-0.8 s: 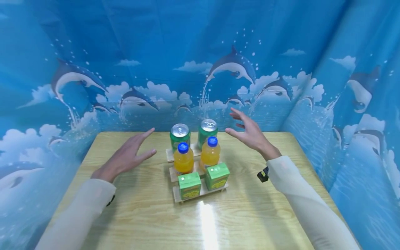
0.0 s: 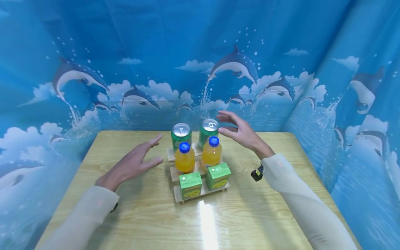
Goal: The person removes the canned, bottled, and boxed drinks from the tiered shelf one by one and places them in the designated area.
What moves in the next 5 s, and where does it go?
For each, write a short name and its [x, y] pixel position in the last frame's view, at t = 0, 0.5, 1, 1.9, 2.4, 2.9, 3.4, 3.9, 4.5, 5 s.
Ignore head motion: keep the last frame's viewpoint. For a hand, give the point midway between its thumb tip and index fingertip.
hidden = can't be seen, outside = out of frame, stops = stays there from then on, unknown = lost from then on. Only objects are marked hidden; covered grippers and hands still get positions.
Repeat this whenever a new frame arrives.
green soda can: [209, 132] [209, 132] [209, 132] [209, 132] [209, 132] [209, 132] [216, 131] [229, 130] [241, 132] [251, 134]
left hand: [162, 146] [165, 155] [167, 165] [172, 175] stops
right hand: [218, 120] [213, 123] [208, 124] [206, 126] [207, 127] [207, 127] [214, 124] [228, 122] [242, 124] [253, 126]

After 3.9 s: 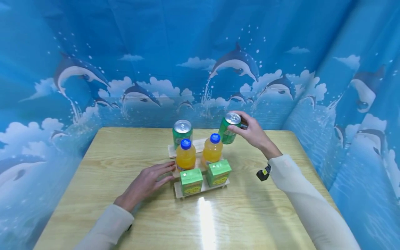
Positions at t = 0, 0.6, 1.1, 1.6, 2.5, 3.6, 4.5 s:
green soda can: [229, 128] [242, 129] [252, 131] [261, 134] [271, 139] [275, 143] [275, 144]
right hand: [229, 119] [242, 121] [253, 124] [264, 126] [274, 130] [279, 135] [279, 135]

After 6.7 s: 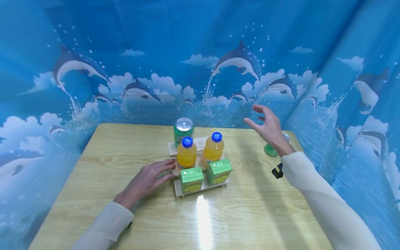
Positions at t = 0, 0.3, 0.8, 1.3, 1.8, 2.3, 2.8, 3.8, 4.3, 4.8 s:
right hand: [249, 112] [241, 110] [224, 106] [212, 106] [201, 109] [190, 118] [185, 122] [181, 126] stops

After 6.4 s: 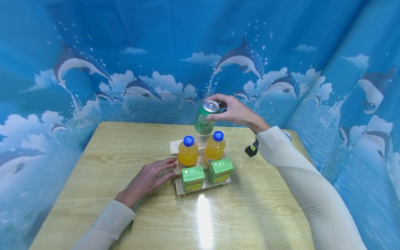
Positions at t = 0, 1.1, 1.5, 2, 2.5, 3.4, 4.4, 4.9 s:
green soda can: [207, 117] [229, 116] [236, 116] [242, 119] [248, 122] [256, 127] [258, 130] [259, 132]
right hand: [206, 110] [229, 109] [236, 109] [242, 111] [248, 115] [257, 118] [260, 123] [263, 124]

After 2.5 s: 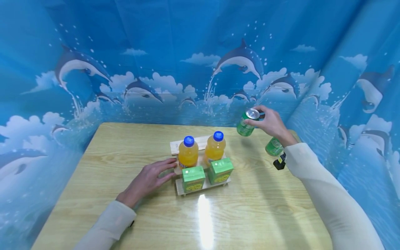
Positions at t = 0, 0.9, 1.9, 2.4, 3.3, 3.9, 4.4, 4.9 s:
green soda can: [248, 122] [256, 127] [258, 131] stops
right hand: [248, 115] [257, 118] [260, 123] [263, 124] [262, 126] [263, 119] [260, 115] [255, 114]

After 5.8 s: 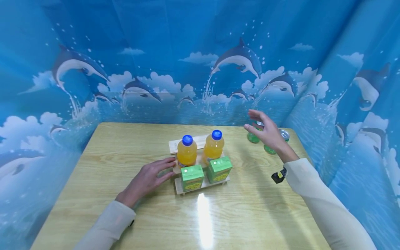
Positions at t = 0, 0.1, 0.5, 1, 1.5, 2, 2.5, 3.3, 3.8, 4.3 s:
right hand: [247, 117] [246, 118] [242, 120] [236, 125] [232, 128] [225, 131] [219, 136] [212, 139] [212, 144] [212, 144]

